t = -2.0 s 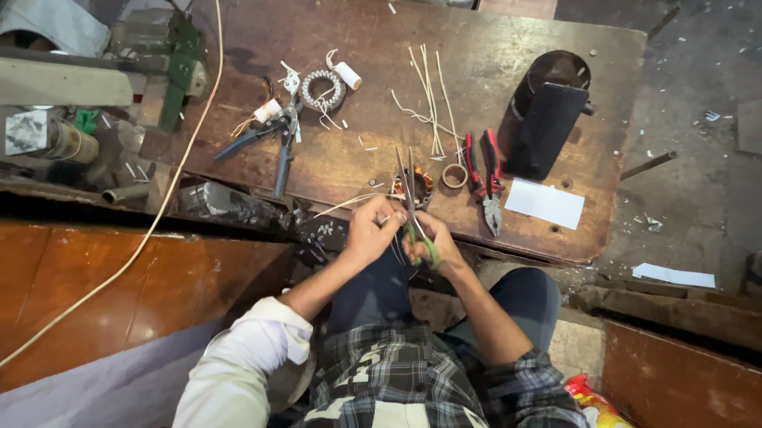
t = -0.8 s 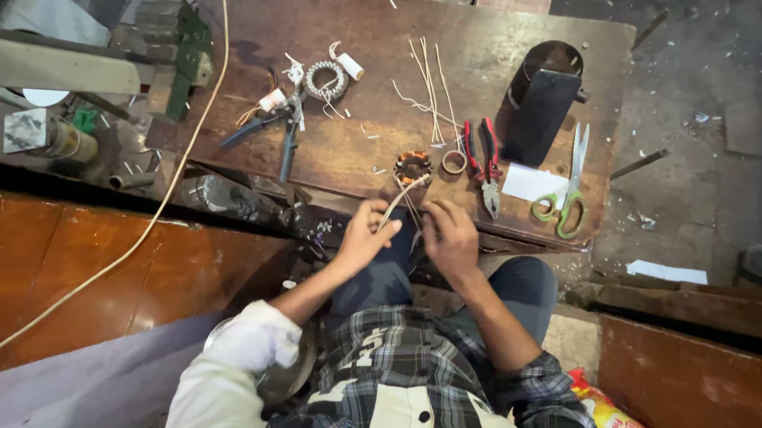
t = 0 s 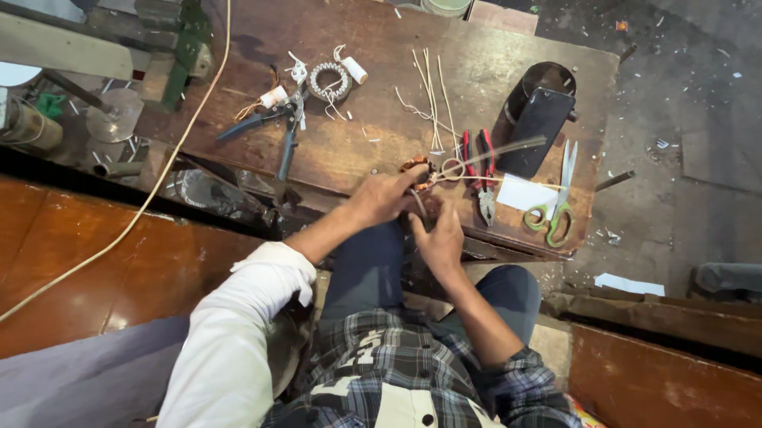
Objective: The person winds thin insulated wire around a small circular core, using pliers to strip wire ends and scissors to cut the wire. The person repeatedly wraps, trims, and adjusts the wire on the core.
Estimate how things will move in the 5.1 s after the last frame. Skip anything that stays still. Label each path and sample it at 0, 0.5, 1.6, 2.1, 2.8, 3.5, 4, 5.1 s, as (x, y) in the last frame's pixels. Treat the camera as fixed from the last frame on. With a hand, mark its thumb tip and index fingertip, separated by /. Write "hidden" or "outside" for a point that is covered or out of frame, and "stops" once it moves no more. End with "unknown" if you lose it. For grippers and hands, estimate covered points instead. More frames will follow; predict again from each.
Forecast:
left hand: (415, 202)/(422, 165) (428, 203)/(400, 165) (427, 208)/(409, 169) (427, 203)/(410, 172) (423, 200)/(407, 171) (426, 192)/(414, 172) (427, 190)/(414, 173) (420, 200)/(406, 176)
right hand: (414, 213)/(433, 199) (424, 202)/(429, 195) (426, 196)/(428, 192) (425, 199)/(426, 198) (429, 200)/(431, 201) (437, 194)/(441, 198) (427, 198)/(427, 192) (423, 198)/(420, 194)

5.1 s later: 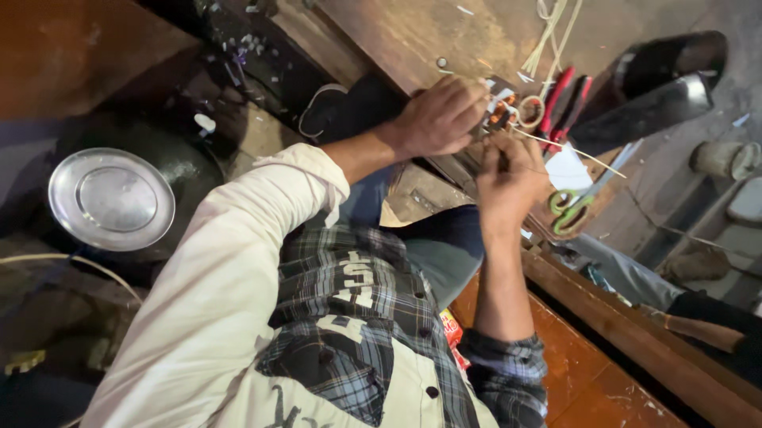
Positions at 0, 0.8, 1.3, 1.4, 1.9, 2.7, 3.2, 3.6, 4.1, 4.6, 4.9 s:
thin white binding thread: hidden hidden (436, 197) (435, 197) (432, 193) (394, 172) (426, 215) (403, 194) (442, 183) (456, 185) (441, 172)
left hand: (469, 132)/(487, 101) (434, 148)/(431, 96) (386, 162)/(382, 154) (396, 172)/(392, 161) (418, 154)/(413, 152) (356, 192)/(351, 194) (370, 257)/(366, 253) (388, 216)/(372, 213) (417, 143)/(412, 137) (444, 193)/(455, 191) (467, 145)/(478, 132)
right hand: (493, 143)/(494, 137) (561, 197)/(565, 193) (493, 215)/(492, 211) (455, 210)/(451, 208) (456, 225)/(454, 222) (443, 266)/(493, 249) (377, 273)/(389, 240) (383, 239)/(408, 191) (420, 203)/(417, 196) (434, 198)/(432, 186) (447, 181)/(444, 179)

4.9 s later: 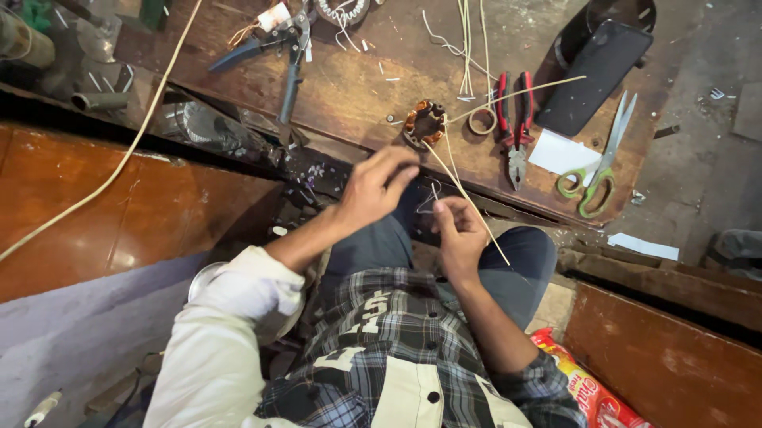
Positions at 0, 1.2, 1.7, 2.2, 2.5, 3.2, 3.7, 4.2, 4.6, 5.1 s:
copper-wound circular core with cream lead wires: (425, 125) (427, 129) (434, 130) (436, 132) (434, 131) (436, 128) (434, 127) (435, 130) (440, 130) (432, 130)
thin white binding thread: (429, 201) (437, 164) (440, 160) (441, 156) (439, 154) (443, 152) (439, 159) (439, 158) (442, 185) (438, 167)
left hand: (415, 173)/(416, 160) (424, 145)/(421, 128) (416, 122)/(417, 116) (426, 138)/(435, 128) (429, 130)/(428, 128) (430, 129)/(432, 118) (431, 127)/(430, 121) (427, 125)/(429, 117) (442, 153)/(447, 140) (408, 142)/(409, 124)
right hand: (437, 206)/(437, 206) (442, 170)/(446, 168) (442, 167)/(447, 165) (442, 159)/(447, 156) (440, 157)/(446, 152) (445, 157)/(450, 147) (451, 151)/(452, 150) (446, 156)/(449, 151) (447, 158)/(448, 143) (442, 166)/(459, 153)

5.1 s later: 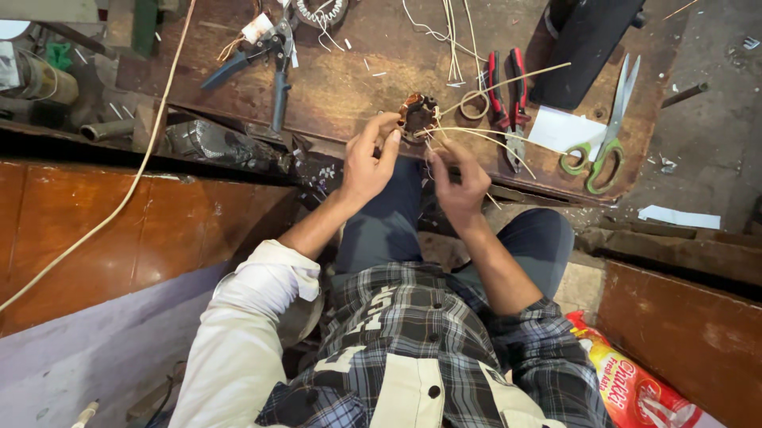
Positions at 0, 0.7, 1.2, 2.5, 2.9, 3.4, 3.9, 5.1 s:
left hand: (395, 133)/(394, 114) (401, 126)/(409, 108) (417, 163)/(421, 151) (403, 124)/(399, 120) (411, 117)/(412, 108) (420, 118)/(423, 113) (421, 117)/(420, 112) (421, 109)/(416, 102)
right hand: (434, 153)/(448, 138) (425, 144)/(447, 118) (429, 157)/(443, 137) (430, 153)/(434, 146) (427, 145)/(431, 139) (426, 141)/(431, 136) (427, 143)/(431, 136) (434, 137)/(439, 131)

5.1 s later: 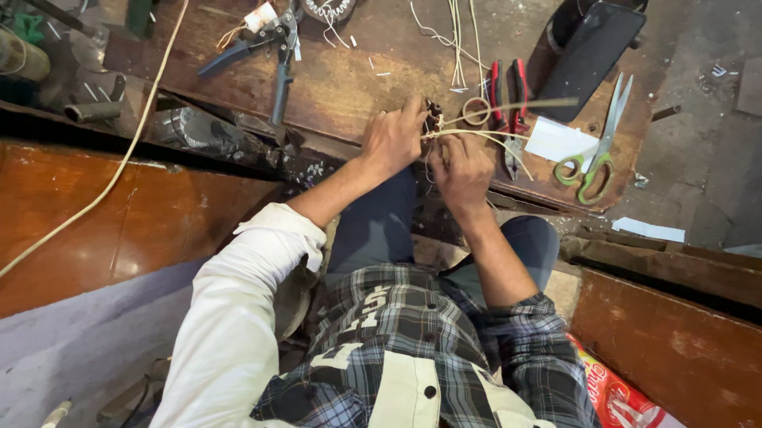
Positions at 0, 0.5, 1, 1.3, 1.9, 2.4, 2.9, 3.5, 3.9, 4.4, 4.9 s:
thin white binding thread: (427, 157) (422, 144) (433, 147) (425, 138) (427, 132) (428, 143) (424, 139) (428, 135) (431, 137) (424, 162) (429, 165)
left hand: (423, 115)/(418, 107) (411, 114)/(409, 107) (424, 136)/(424, 132) (421, 133)/(422, 131) (422, 136)/(424, 131) (420, 165)/(416, 158) (415, 153)/(412, 148) (415, 136)/(415, 136) (411, 138)/(411, 135) (418, 156)/(426, 154) (406, 135)/(401, 129)
right hand: (435, 142)/(441, 137) (419, 154)/(426, 151) (439, 157)/(439, 153) (427, 139)/(420, 129) (429, 137)/(431, 130) (443, 152)/(445, 148) (431, 117)/(443, 119) (439, 125)/(457, 132) (448, 128)/(455, 138) (416, 194)/(421, 188) (437, 168)/(440, 169)

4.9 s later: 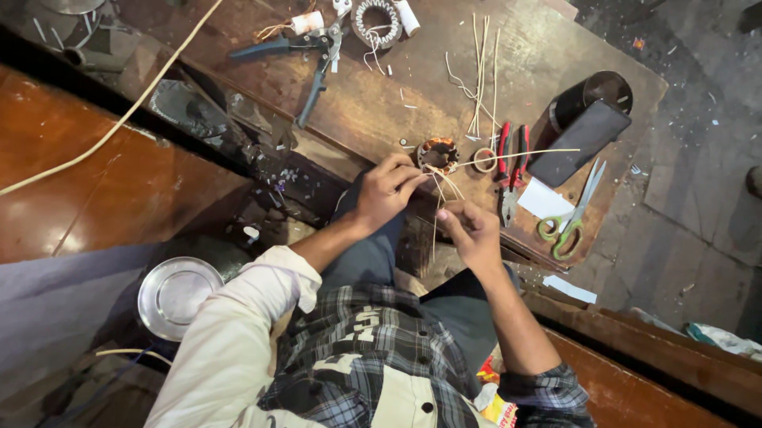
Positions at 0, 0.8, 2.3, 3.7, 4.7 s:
green-handled scissors: (576, 216) (576, 216) (576, 216) (427, 208) (468, 276)
copper-wound circular core with cream lead wires: (437, 157) (449, 170) (446, 168) (434, 163) (442, 165)
thin white binding thread: (437, 208) (456, 197) (454, 189) (421, 177) hidden
left hand: (425, 176)/(422, 169) (438, 187)/(438, 189) (443, 171)/(442, 174) (419, 182)/(413, 182) (405, 207)/(413, 177)
right hand: (443, 213)/(444, 214) (468, 217)/(475, 213) (452, 211)/(460, 208) (441, 238)/(400, 208) (433, 313)/(444, 256)

